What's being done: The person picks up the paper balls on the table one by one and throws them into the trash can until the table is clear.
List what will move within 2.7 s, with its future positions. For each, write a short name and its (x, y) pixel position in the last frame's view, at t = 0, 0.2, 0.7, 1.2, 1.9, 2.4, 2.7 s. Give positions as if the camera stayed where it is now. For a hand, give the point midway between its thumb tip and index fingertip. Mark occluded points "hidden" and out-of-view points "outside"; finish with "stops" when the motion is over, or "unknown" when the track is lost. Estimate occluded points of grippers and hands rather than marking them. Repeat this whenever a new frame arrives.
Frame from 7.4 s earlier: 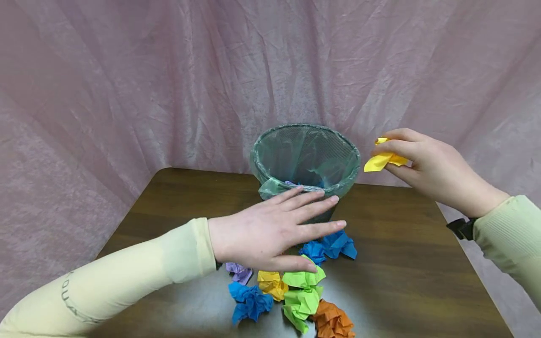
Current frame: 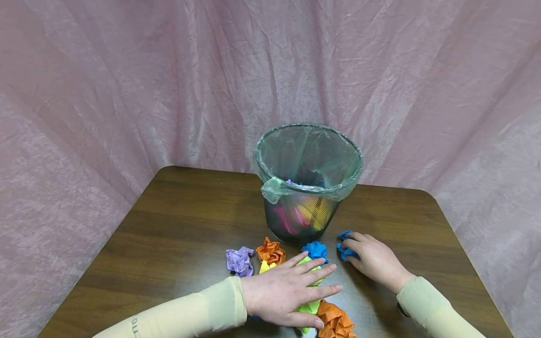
blue crumpled paper ball: (347, 246) (350, 244) (350, 244) (360, 242) (385, 228) (402, 205) (403, 191)
right hand: (339, 252) (343, 251) (346, 251) (355, 247) (380, 238) (394, 216) (396, 203)

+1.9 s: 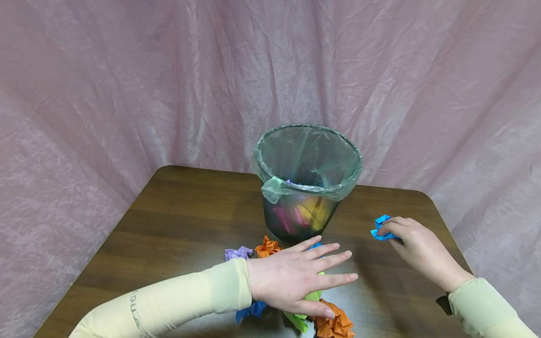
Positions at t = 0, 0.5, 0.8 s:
blue crumpled paper ball: (384, 228) (401, 205) (401, 192)
left hand: (341, 293) (348, 275) (344, 247)
right hand: (378, 238) (392, 216) (395, 203)

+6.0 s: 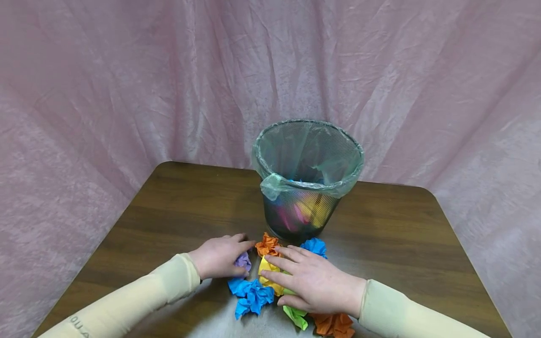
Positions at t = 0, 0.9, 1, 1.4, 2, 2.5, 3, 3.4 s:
purple crumpled paper ball: (242, 262) (235, 253) (234, 252) (231, 248) (220, 243) (211, 215) (207, 183) (216, 164)
left hand: (249, 256) (233, 251) (233, 251) (231, 249) (222, 240) (216, 213) (215, 182) (224, 167)
right hand: (268, 288) (264, 286) (263, 286) (261, 286) (257, 285) (246, 276) (248, 248) (276, 215)

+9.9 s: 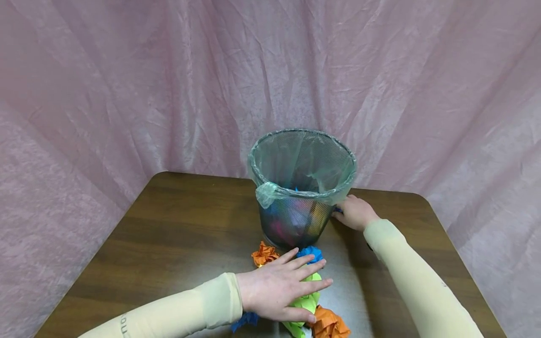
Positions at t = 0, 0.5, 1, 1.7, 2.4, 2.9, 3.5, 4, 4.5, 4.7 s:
small blue crumpled paper ball: (337, 209) (340, 210) (347, 219) (359, 234) (360, 243) (363, 250) (377, 233) (392, 201) (393, 173) (382, 159)
right hand: (328, 208) (339, 216) (343, 219) (354, 236) (357, 243) (359, 250) (371, 235) (387, 204) (386, 177) (374, 165)

